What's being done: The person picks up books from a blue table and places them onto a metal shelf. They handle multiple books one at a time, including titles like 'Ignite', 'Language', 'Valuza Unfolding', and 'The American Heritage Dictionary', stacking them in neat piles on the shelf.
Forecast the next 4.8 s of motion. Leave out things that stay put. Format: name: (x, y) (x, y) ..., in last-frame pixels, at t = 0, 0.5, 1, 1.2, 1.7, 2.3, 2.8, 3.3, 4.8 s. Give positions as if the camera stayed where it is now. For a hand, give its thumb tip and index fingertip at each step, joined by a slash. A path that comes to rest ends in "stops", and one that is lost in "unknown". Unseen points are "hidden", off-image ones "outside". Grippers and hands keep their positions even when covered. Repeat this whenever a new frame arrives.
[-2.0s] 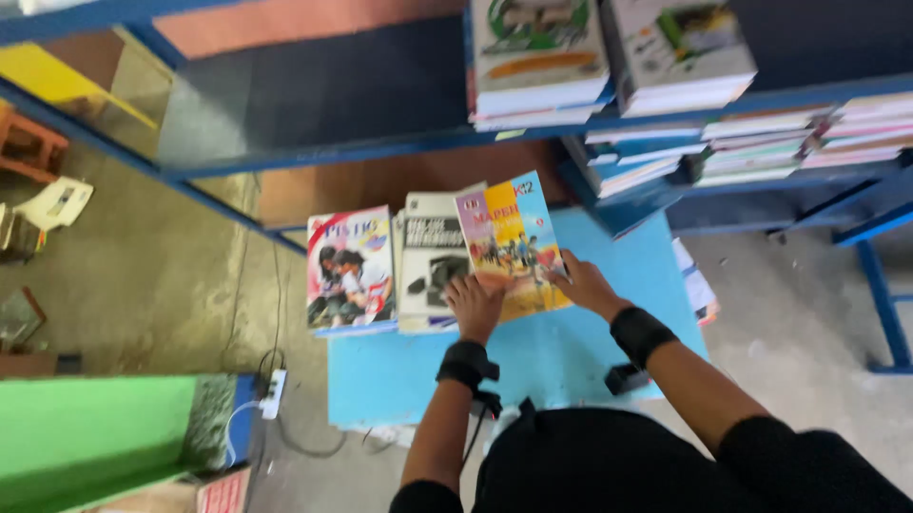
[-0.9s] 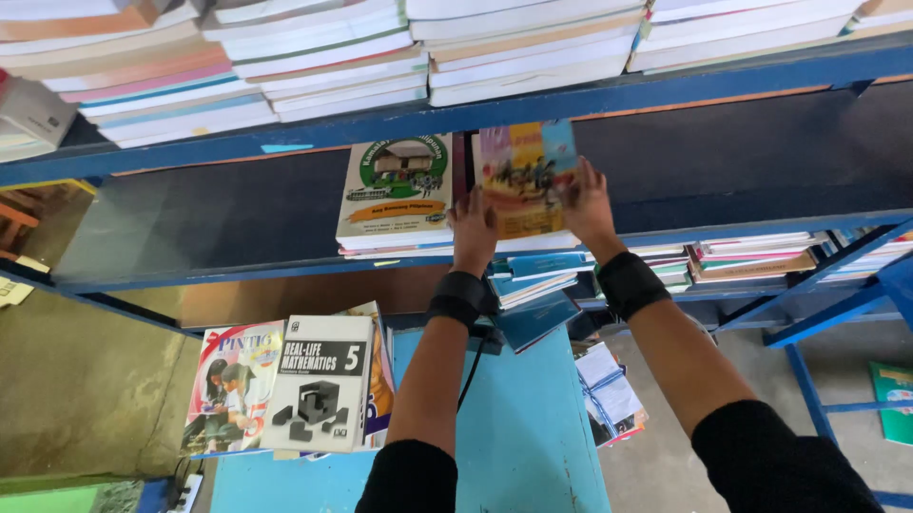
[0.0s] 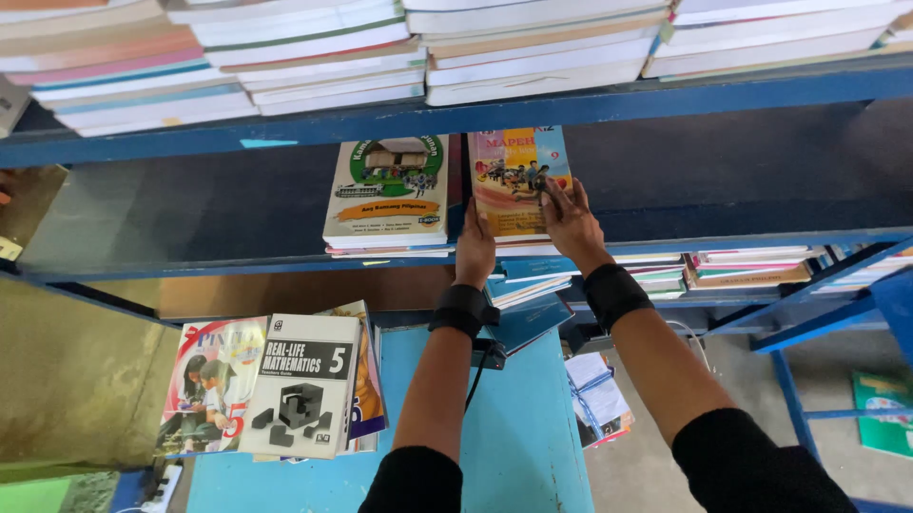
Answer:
Real-Life Mathematics 5 book: (302, 385) (302, 385) (309, 377) (322, 376) (336, 378) (389, 357) (499, 270) (523, 181) (514, 193)
left hand: (485, 215)/(473, 196) (487, 296)/(472, 267) (303, 391)/(285, 366) (292, 408)/(252, 389) (312, 407)/(269, 388) (353, 374)/(346, 365) (456, 286)/(447, 269) (496, 194)/(469, 165) (444, 283)/(431, 249)
right hand: (544, 200)/(547, 178) (579, 256)/(593, 233) (423, 357)/(428, 345) (368, 378)/(378, 362) (336, 399)/(367, 371) (401, 385)/(420, 361) (522, 327)/(549, 293) (561, 200)/(583, 162) (507, 237)/(507, 208)

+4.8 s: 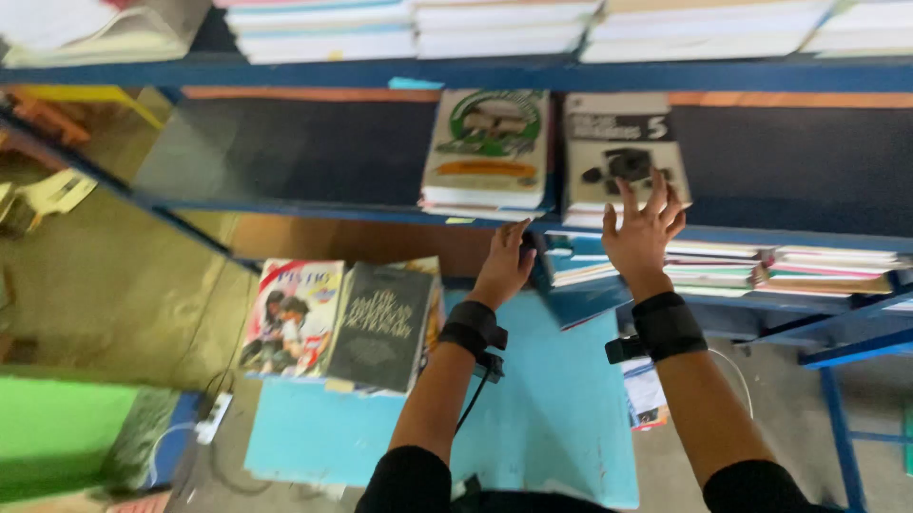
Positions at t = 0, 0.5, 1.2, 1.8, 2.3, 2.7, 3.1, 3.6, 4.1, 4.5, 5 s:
dark American Heritage Dictionary: (379, 326) (384, 341) (404, 339) (438, 340) (485, 338) (566, 267) (632, 146) (619, 133) (629, 134) (619, 168) (619, 168)
Banaag 5 textbook: (432, 306) (432, 306) (432, 306) (432, 306) (432, 306) (432, 306) (432, 306) (432, 306) (432, 306) (432, 306) (413, 323)
left hand: (533, 253)/(524, 217) (368, 349)/(347, 322) (382, 368)/(348, 339) (421, 376)/(388, 349) (475, 384)/(439, 354) (547, 322)/(500, 284) (599, 185)/(567, 156) (577, 160)/(558, 139) (583, 170)/(553, 151) (485, 285)/(481, 260) (389, 378)/(371, 354)
right hand: (609, 213)/(615, 183) (450, 334)/(451, 319) (427, 356)/(448, 344) (466, 354)/(479, 366) (511, 372)/(522, 361) (599, 309)/(613, 298) (679, 168)/(681, 179) (662, 149)/(689, 140) (678, 156)/(679, 142) (588, 251)/(578, 239) (453, 354)/(473, 332)

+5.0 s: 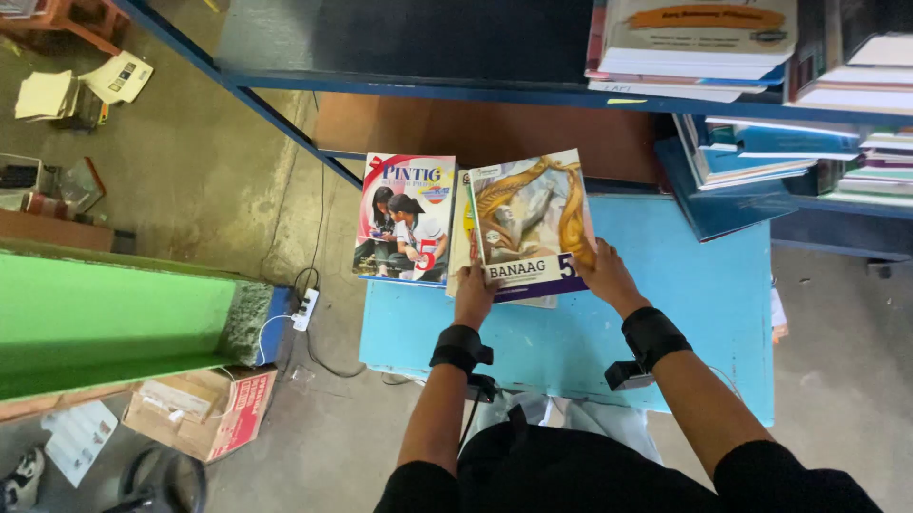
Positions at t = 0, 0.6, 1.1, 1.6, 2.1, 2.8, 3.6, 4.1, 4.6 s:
Banaag 5 textbook: (531, 225) (544, 220) (533, 234) (534, 155) (650, 41) outside outside outside outside
left hand: (499, 284)/(478, 259) (508, 274)/(486, 248) (519, 290)/(484, 260) (505, 219)/(466, 192) (600, 125)/(556, 56) (622, 20)/outside (606, 71)/(602, 9) (604, 71)/(604, 11) (547, 164)/(560, 129)
right hand: (573, 261)/(595, 236) (576, 267)/(604, 261) (575, 282)/(597, 258) (589, 221)/(610, 202) (710, 99)/(765, 53) (710, 12)/outside (688, 57)/(712, 13) (684, 64)/(708, 25) (686, 111)/(689, 63)

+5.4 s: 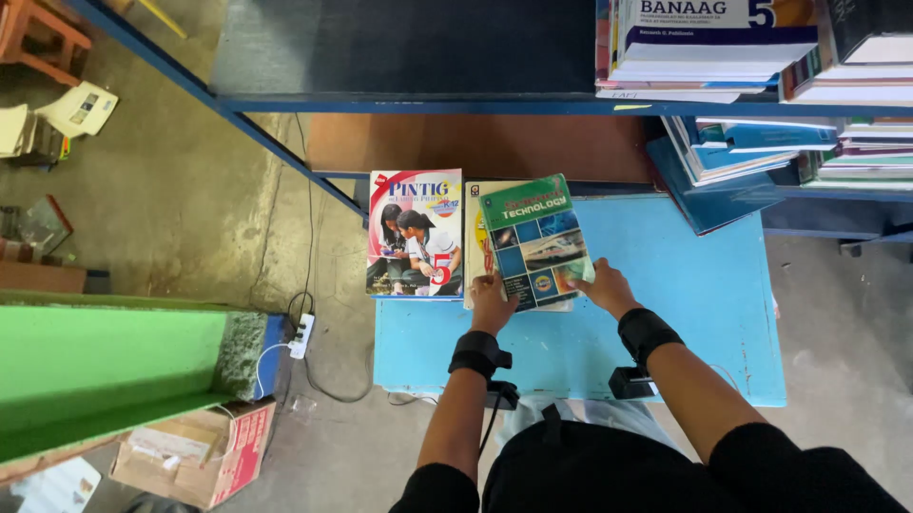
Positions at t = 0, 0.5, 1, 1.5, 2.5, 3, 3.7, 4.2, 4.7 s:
green Science and Technology book: (538, 242) (550, 241) (686, 143) outside outside outside outside stops
cream and yellow book with cartoon people: (479, 242) (479, 242) (479, 242) (479, 242) (479, 242) (479, 242) (479, 242) (479, 242) (515, 217)
left hand: (518, 296)/(497, 267) (535, 285)/(512, 269) (613, 199)/(587, 178) outside outside (897, 15)/outside (777, 126)/(805, 60) (502, 262)/(486, 229) (489, 281)/(484, 233)
right hand: (572, 280)/(597, 264) (580, 284)/(592, 249) (718, 225)/(742, 194) outside outside outside (857, 120)/outside (582, 252)/(584, 234) (542, 264)/(565, 246)

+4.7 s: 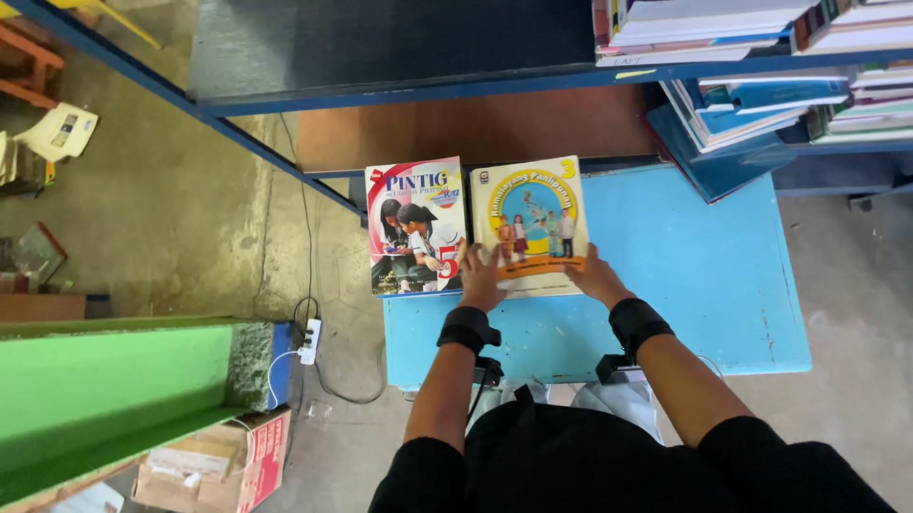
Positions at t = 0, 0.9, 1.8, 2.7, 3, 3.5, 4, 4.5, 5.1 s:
cream and yellow book with cartoon people: (529, 225) (561, 162) outside outside outside outside stops
white and orange Gintong Diwa 4 book: hidden (525, 255) (525, 255) (525, 255) (525, 255) (525, 255) (525, 255) (522, 234) (529, 231)
left hand: (507, 292)/(497, 244) (525, 231)/(491, 190) outside outside outside (563, 156)/(535, 121) (492, 279)/(469, 255) (502, 279)/(496, 252) (509, 275)/(482, 248)
right hand: (560, 270)/(581, 247) (616, 217)/(629, 192) outside outside outside (730, 85)/(797, 21) (582, 257)/(588, 232) (558, 269)/(578, 253) (571, 259)/(575, 240)

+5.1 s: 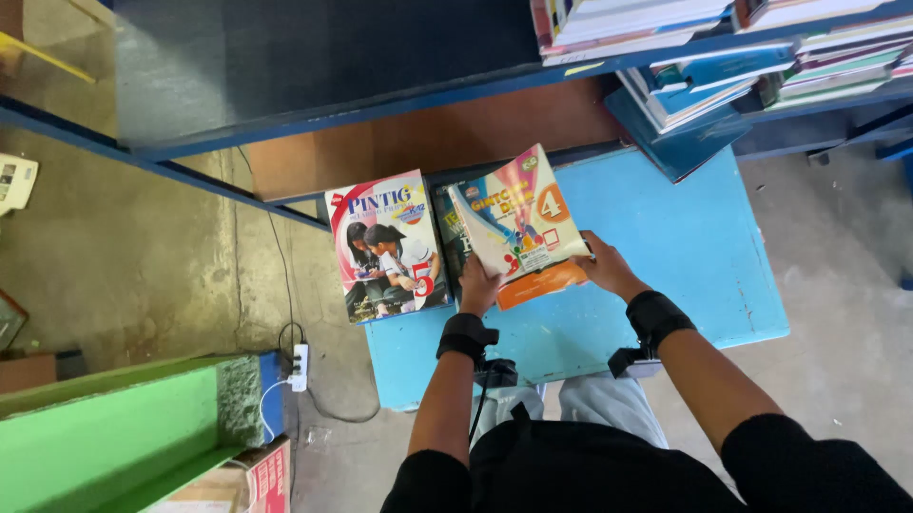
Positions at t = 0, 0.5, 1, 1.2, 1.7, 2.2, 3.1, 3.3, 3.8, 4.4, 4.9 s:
white and orange Gintong Diwa 4 book: (522, 228) (496, 182) (623, 5) outside outside outside outside outside outside hidden hidden
dark Pluma 5 teacher's book: (451, 235) (451, 235) (451, 235) (451, 235) (451, 235) (451, 235) (451, 235) (451, 235) (451, 235) (503, 223) (524, 222)
left hand: (507, 275)/(477, 251) (454, 236)/(428, 207) (496, 69)/(479, 25) (608, 51)/outside (635, 8)/outside (634, 8)/outside (630, 47)/outside (580, 150)/(569, 92) (500, 289)/(477, 266) (504, 291)/(483, 255) (518, 285)/(505, 247)
right hand: (571, 255)/(573, 235) (559, 219)/(561, 187) (672, 70)/(667, 47) (751, 22)/outside outside outside (735, 25)/outside (687, 107)/(720, 41) (572, 276)/(566, 256) (543, 258)/(564, 250) (571, 259)/(589, 247)

